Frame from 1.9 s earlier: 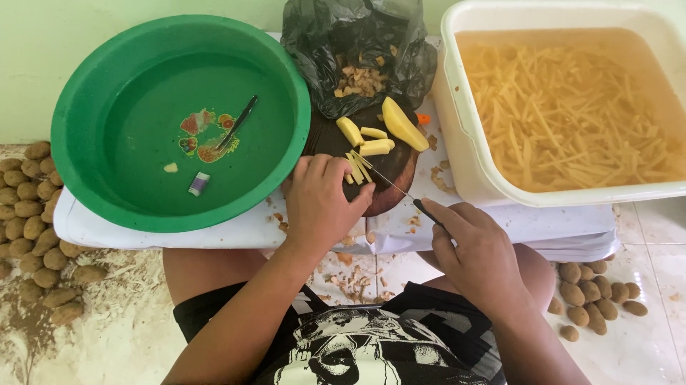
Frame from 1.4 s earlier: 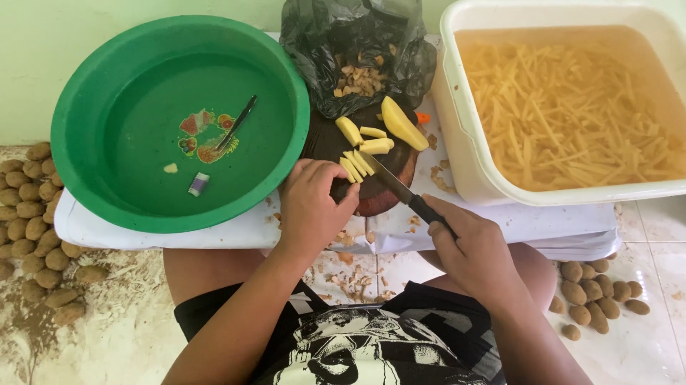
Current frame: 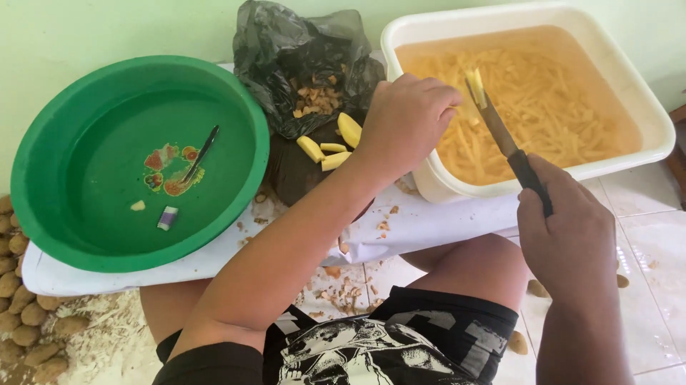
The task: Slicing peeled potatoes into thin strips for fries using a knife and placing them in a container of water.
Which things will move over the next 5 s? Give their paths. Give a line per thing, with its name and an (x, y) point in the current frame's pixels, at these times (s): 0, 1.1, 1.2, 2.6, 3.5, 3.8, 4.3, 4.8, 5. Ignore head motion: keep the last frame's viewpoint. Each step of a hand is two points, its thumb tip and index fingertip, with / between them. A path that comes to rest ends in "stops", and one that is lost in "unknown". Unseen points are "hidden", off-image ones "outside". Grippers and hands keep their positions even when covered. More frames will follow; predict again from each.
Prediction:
black-handled kitchen knife: (508, 147) (533, 145) (523, 146) (352, 210) (353, 212) (354, 209) (354, 210) (352, 211) (348, 211)
peeled potato slab: (336, 164) (336, 164) (336, 163) (309, 186) stops
left hand: (445, 103)/(451, 116) (317, 139)/(330, 135) (327, 166)/(323, 162) (309, 199)/(307, 190) (312, 196)/(311, 187) stops
right hand: (535, 198)/(531, 161) (557, 205)/(563, 163) (547, 206)/(550, 164) (380, 242)/(368, 214) (384, 243)/(369, 218) (386, 238)/(371, 215) (389, 240)/(372, 217) (388, 241)/(369, 218) (385, 242)/(362, 216)

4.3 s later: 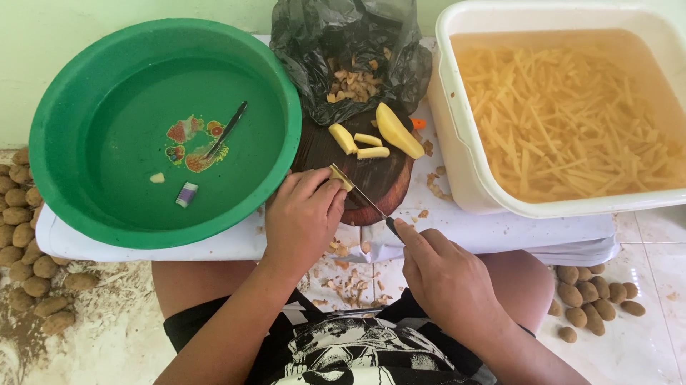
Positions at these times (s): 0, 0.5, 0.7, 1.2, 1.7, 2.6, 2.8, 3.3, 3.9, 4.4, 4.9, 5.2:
black-handled kitchen knife: (382, 213) (379, 214) (373, 212) (382, 217) (379, 216) (370, 211) (380, 220) (376, 212) (374, 220) (375, 217) (399, 218) (392, 213)
right hand: (416, 250)/(401, 223) (414, 251)/(398, 224) (409, 250)/(389, 220) (415, 255)/(403, 226) (406, 253)/(397, 225) (398, 248)/(387, 217) (413, 260)/(401, 228) (400, 247)/(394, 218) (401, 259)/(391, 227) (397, 255)/(393, 223) (436, 259)/(418, 229) (430, 260)/(410, 227)

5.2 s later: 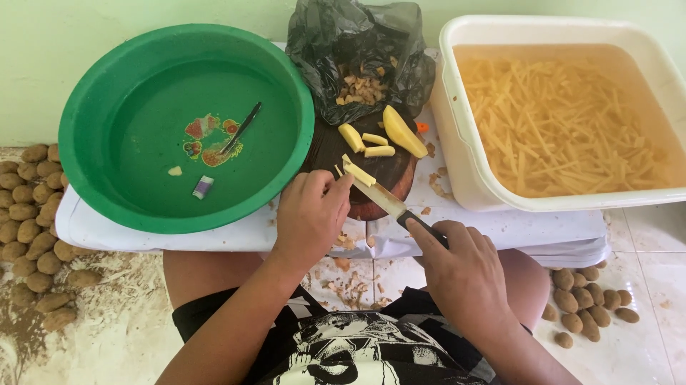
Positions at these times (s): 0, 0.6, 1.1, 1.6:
black-handled kitchen knife: (397, 210) (381, 216) (412, 219) (388, 199)
left hand: (340, 188)/(348, 176) (337, 193)/(346, 174) (348, 194)/(342, 186) (357, 186)/(346, 173)
right hand: (432, 254)/(414, 221) (424, 248)/(401, 222) (437, 257)/(432, 229) (412, 230)/(401, 205)

